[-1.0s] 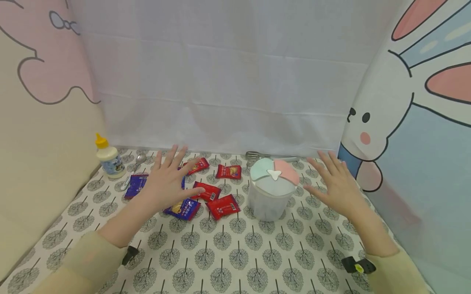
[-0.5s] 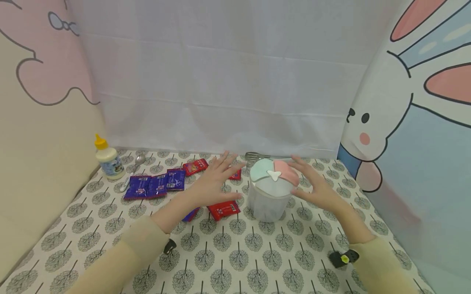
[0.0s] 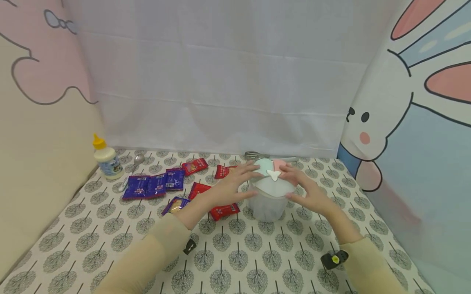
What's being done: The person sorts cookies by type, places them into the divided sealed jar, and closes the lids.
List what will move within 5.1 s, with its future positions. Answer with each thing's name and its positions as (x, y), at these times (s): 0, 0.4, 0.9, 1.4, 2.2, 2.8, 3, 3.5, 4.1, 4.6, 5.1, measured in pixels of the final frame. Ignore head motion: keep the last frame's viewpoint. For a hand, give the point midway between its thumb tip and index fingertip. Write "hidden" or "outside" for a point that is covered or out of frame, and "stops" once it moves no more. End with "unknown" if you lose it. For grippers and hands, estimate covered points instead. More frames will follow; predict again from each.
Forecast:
red cookie packet: (224, 211) (224, 211) (224, 211) (224, 211) (224, 211) (224, 206) (224, 208) (219, 207) (223, 184) (242, 162) (271, 169)
left hand: (259, 185) (259, 183) (261, 180) (260, 174) (243, 185) (221, 205) (224, 207) (219, 203) (221, 180) (236, 160) (265, 167)

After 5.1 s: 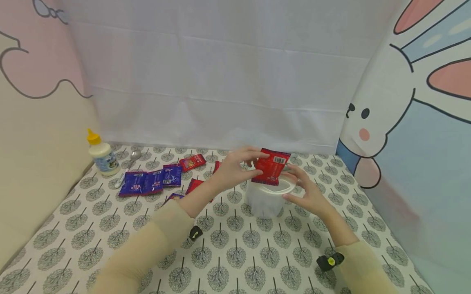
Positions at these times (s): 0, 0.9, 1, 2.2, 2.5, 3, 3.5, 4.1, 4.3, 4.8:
red cookie packet: (270, 167) (276, 179) (276, 182) (265, 205) stops
red cookie packet: (196, 186) (196, 186) (196, 186) (196, 186) (203, 188) (205, 184) (212, 170) (234, 152) (245, 152) (271, 168)
left hand: (264, 165) (268, 182) (266, 186) (202, 185) (202, 185) (204, 183) (212, 168) (227, 153) (238, 154) (263, 170)

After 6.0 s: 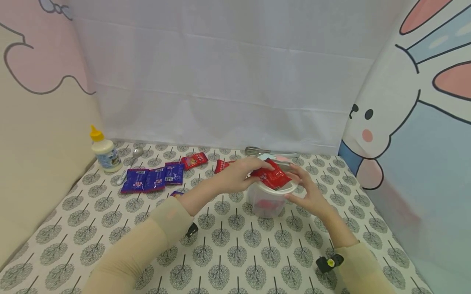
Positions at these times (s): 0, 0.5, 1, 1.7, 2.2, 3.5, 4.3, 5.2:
red cookie packet: (273, 176) (275, 179) (275, 185) (272, 190) (272, 190) (272, 190) (272, 190) hidden
red cookie packet: (223, 166) (223, 166) (223, 166) (223, 166) (230, 167) (228, 163) hidden (281, 173)
left hand: (265, 174) (268, 177) (273, 189) (232, 161) (224, 164) (224, 161) (247, 157) (273, 178)

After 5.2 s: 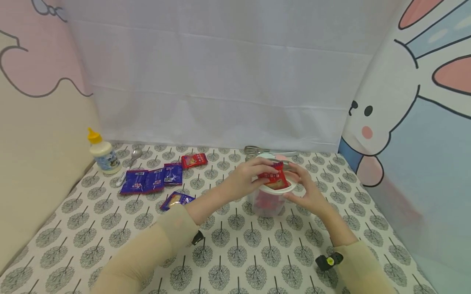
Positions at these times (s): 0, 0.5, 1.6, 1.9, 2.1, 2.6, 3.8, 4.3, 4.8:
red cookie packet: (194, 161) (194, 161) (194, 161) (194, 161) (194, 161) (193, 162) (201, 165) (208, 157) (220, 157)
left hand: (272, 177) (275, 191) (216, 159) (202, 157) (195, 159) (192, 167) (200, 166) (205, 157) (219, 157)

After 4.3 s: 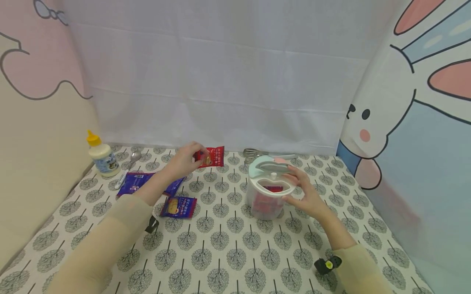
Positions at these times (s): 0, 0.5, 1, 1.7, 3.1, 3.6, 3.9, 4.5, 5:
red cookie packet: (210, 157) (226, 156) (252, 171) (273, 179) (275, 180) (275, 183) (278, 187) stops
left hand: (204, 159) (218, 159) (244, 173) (264, 176) (271, 192) (273, 197) (271, 202) (268, 193) (269, 199)

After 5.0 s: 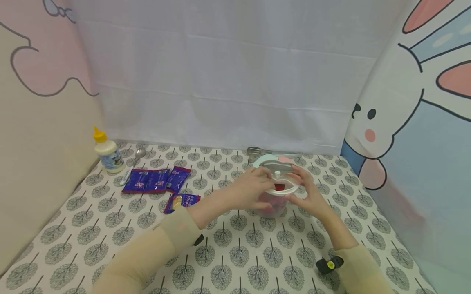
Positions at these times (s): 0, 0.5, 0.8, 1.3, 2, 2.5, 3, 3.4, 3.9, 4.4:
divided clear jar with pastel flip lids: (274, 187) (274, 187) (274, 186) (274, 186) (274, 186) (274, 186) (267, 181) stops
left hand: (273, 197) (266, 175) (262, 183) (261, 191) (265, 170) (265, 170) (251, 173) (247, 177) (247, 167) (250, 169)
right hand: (289, 182) (292, 181) (288, 189) (288, 191) (287, 184) (285, 182) (284, 173) (286, 169) (283, 172) (273, 181)

